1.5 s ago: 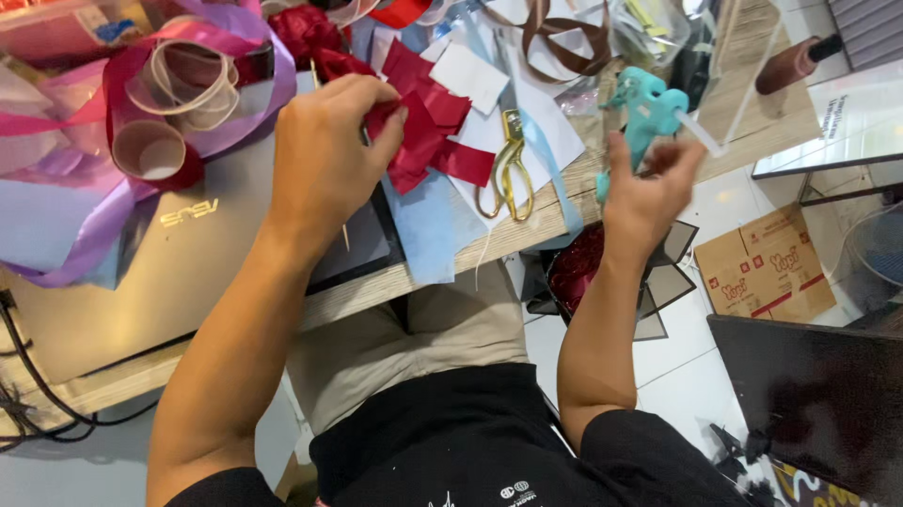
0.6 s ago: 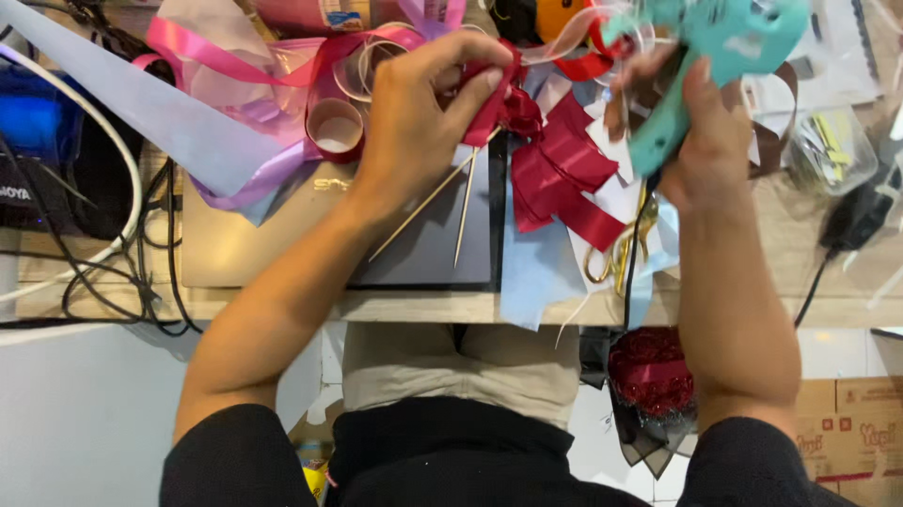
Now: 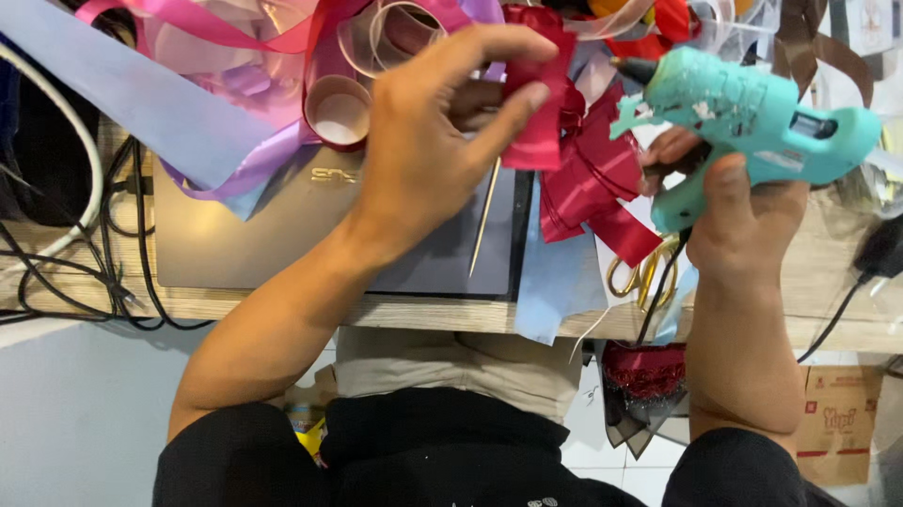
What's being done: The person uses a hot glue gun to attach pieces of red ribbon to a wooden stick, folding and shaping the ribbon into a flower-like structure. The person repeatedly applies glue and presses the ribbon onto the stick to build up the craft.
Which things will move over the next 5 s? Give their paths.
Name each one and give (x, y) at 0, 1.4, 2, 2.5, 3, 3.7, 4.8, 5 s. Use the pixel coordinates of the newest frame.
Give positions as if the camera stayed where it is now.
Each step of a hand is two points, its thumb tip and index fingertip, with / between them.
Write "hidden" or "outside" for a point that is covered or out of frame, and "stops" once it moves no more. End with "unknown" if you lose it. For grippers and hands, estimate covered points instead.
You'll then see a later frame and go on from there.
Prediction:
teal hot glue gun: (741, 127) (723, 132) (708, 142) (699, 142) (692, 143) (769, 101) (679, 198) (693, 233)
short dark red ribbon piece: (536, 99) (546, 128) (512, 61) (519, 63) (520, 65) (528, 70) (518, 67) (535, 81)
left hand: (547, 89)/(550, 52) (557, 114)/(557, 80) (517, 75)/(473, 30) (526, 78)/outside (525, 81)/(486, 7) (534, 80)/(480, 10) (505, 54)/(444, 29) (528, 71)/(445, 77)
right hand: (725, 166)/(673, 151) (698, 160)/(670, 156) (685, 171)/(663, 150) (672, 163)/(666, 148) (668, 166)/(653, 163) (763, 116)/(720, 105) (654, 217)/(652, 195) (659, 250)/(651, 189)

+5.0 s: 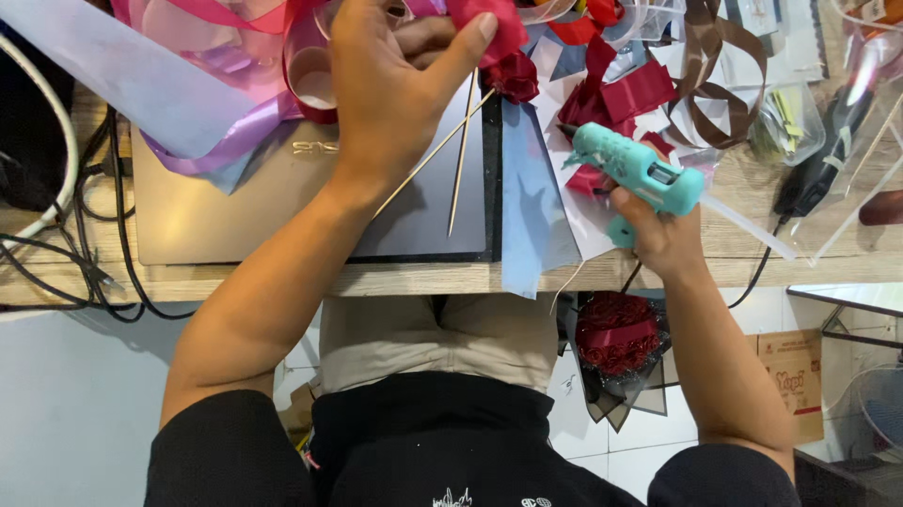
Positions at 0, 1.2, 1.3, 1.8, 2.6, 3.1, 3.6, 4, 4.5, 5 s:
teal hot glue gun: (638, 172) (583, 174) (579, 178) (590, 193) stops
short dark red ribbon piece: (494, 25) (505, 46) (503, 44) (565, 53) (595, 63) (590, 84) (584, 94) (582, 89) (583, 102) (589, 102)
left hand: (487, 18)/(418, 25) (508, 50)/(474, 4) (508, 52)/outside (570, 84)/(578, 9) (602, 89)/(608, 17) (604, 99)/(612, 19) (585, 76)/(582, 37) (576, 74)/(572, 60) (580, 80)/(580, 62) (570, 71)/(586, 60)
right hand: (612, 188)/(599, 141) (559, 188)/(561, 152) (554, 221)/(575, 187) (688, 84)/(684, 76) (632, 47)/(618, 38) (601, 71)/(610, 56) (594, 78)/(601, 68) (596, 73)/(605, 60) (598, 77)/(613, 63) (597, 80)/(602, 74)

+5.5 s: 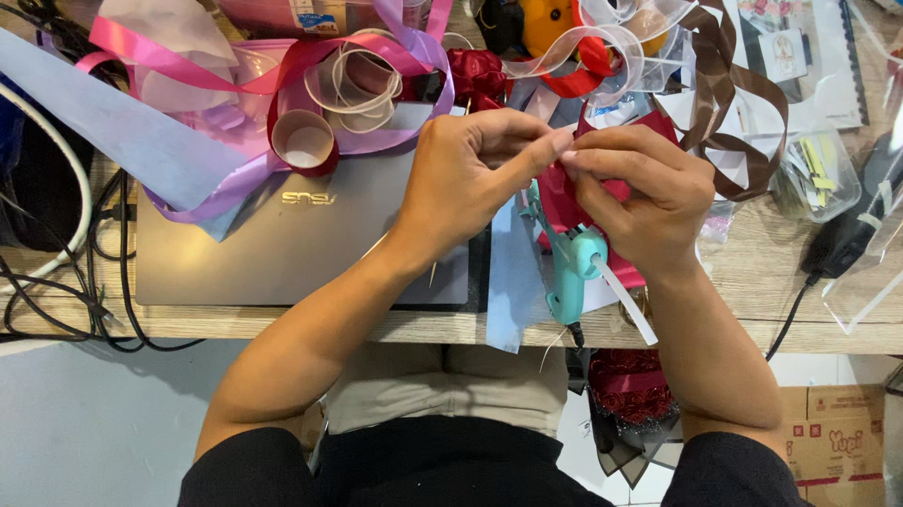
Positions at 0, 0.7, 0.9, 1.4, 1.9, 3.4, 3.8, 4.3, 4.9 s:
short dark red ribbon piece: (560, 183) (557, 194) (559, 193) (568, 191) (570, 189) (591, 122) stops
left hand: (554, 139)/(562, 130) (570, 156)/(581, 147) (567, 153)/(578, 138) (583, 164)/(586, 129) (582, 155)/(575, 123) (567, 152)/(575, 103) (582, 171)/(571, 111) (577, 166)/(569, 124) (573, 158)/(559, 114)
right hand: (573, 156)/(569, 158) (567, 173)/(585, 145) (561, 170)/(569, 158) (570, 171)/(575, 170) (584, 165)/(579, 161) (596, 157)/(600, 150) (603, 138)/(608, 147) (592, 146)/(599, 151) (578, 142)/(625, 107)

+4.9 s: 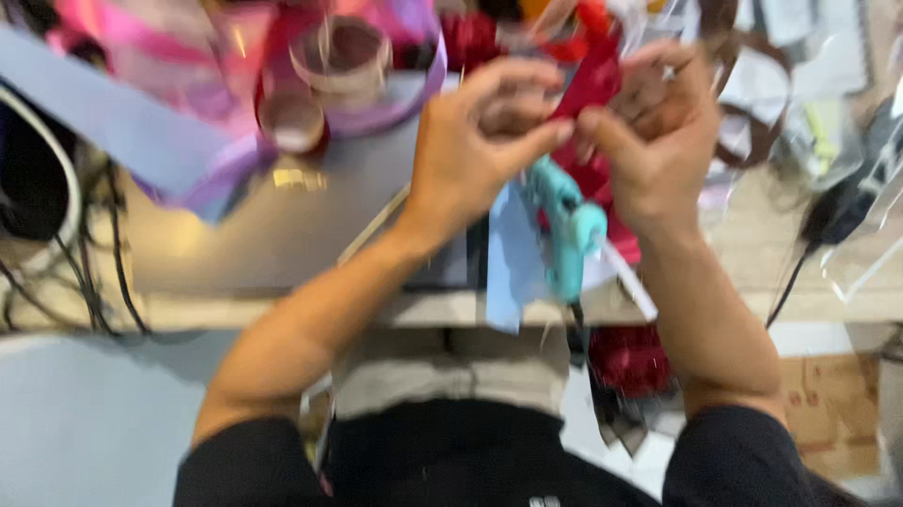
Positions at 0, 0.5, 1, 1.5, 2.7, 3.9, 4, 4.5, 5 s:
teal hot glue gun: (569, 225) (569, 225) (569, 225) (569, 225) (703, 158) (666, 124) stops
short dark red ribbon piece: (590, 85) (592, 95) (602, 106) (595, 114) (466, 40) (518, 73) stops
left hand: (571, 129)/(557, 82) (573, 138)/(552, 95) (569, 145)/(560, 94) (575, 151)/(571, 139) (431, 12)/(408, 22) (503, 55)/(489, 35) stops
right hand: (576, 111)/(626, 73) (578, 117)/(581, 122) (575, 125)/(576, 129) (616, 106)/(618, 109) (702, 210)/(704, 159) (643, 145)/(630, 135) (642, 144)/(633, 132) stops

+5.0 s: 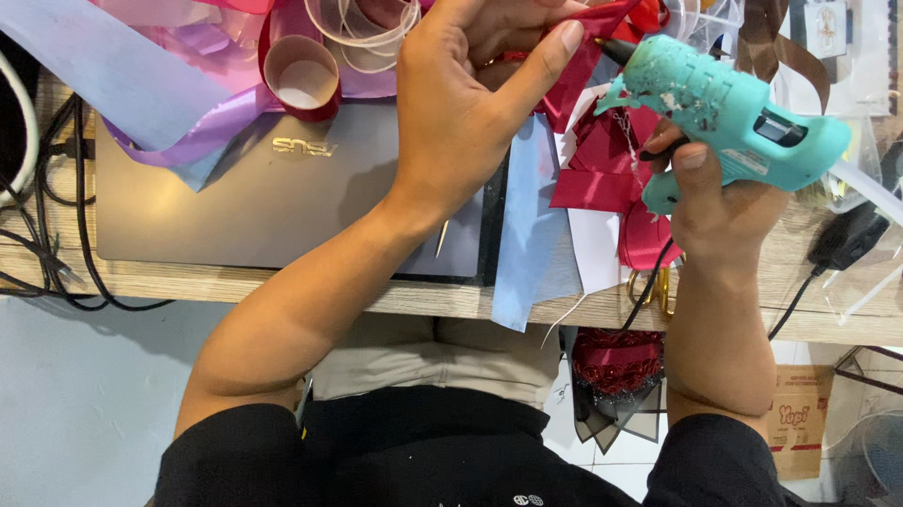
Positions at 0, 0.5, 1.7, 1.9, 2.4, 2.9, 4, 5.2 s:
teal hot glue gun: (724, 121) (729, 122) (753, 97) (668, 126) (591, 208) (589, 213) (851, 281) (803, 267)
short dark red ribbon piece: (581, 48) (573, 32) (571, 36) (549, 41) (559, 51) (596, 71) (607, 114) (590, 103)
light blue wrapping sheet: (528, 230) (528, 230) (528, 230) (528, 230) (528, 230) (528, 230) (528, 230) (558, 241)
left hand: (571, 30)/outside (563, 43)/(546, 30) (557, 29)/(546, 23) (530, 1)/(526, 15) (545, 9)/(548, 17) (585, 53)/(590, 27) (611, 83)/(609, 74) (591, 76)/(595, 68)
right hand: (694, 139)/(679, 130) (701, 146)/(687, 132) (717, 128)/(695, 114) (634, 164)/(631, 132) (575, 280)/(591, 223) (671, 167)/(672, 157) (776, 301)/(779, 301) (556, 270)/(557, 264)

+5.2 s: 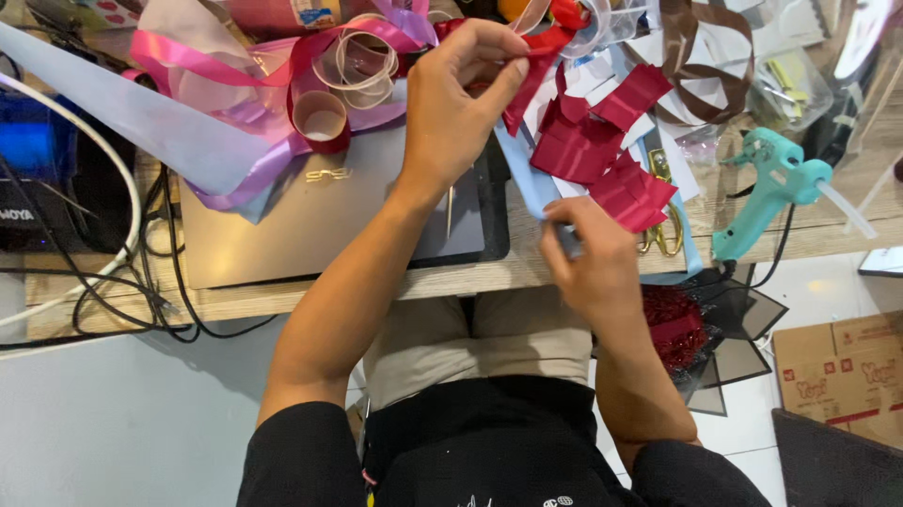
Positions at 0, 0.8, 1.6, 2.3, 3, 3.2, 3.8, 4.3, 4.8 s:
short dark red ribbon piece: (528, 77) (566, 119) (568, 112) (531, 92) (538, 89) (540, 92) (525, 90) (524, 90) (534, 96)
light blue wrapping sheet: (536, 190) outside (727, 49) stops
left hand: (523, 58)/(522, 51) (560, 95)/(560, 84) (563, 92)/(559, 83) (538, 67)/(525, 43) (538, 61)/(530, 43) (543, 70)/(526, 46) (535, 60)/(521, 42) (530, 58)/(504, 34) (543, 62)/(522, 43)
right hand: (549, 225)/(548, 218) outside outside/(889, 266) (554, 57)/(557, 61) (556, 64)/(565, 68) (556, 63)/(564, 68) (551, 63)/(548, 64) (561, 71)/(534, 64) (555, 76)/(556, 74)

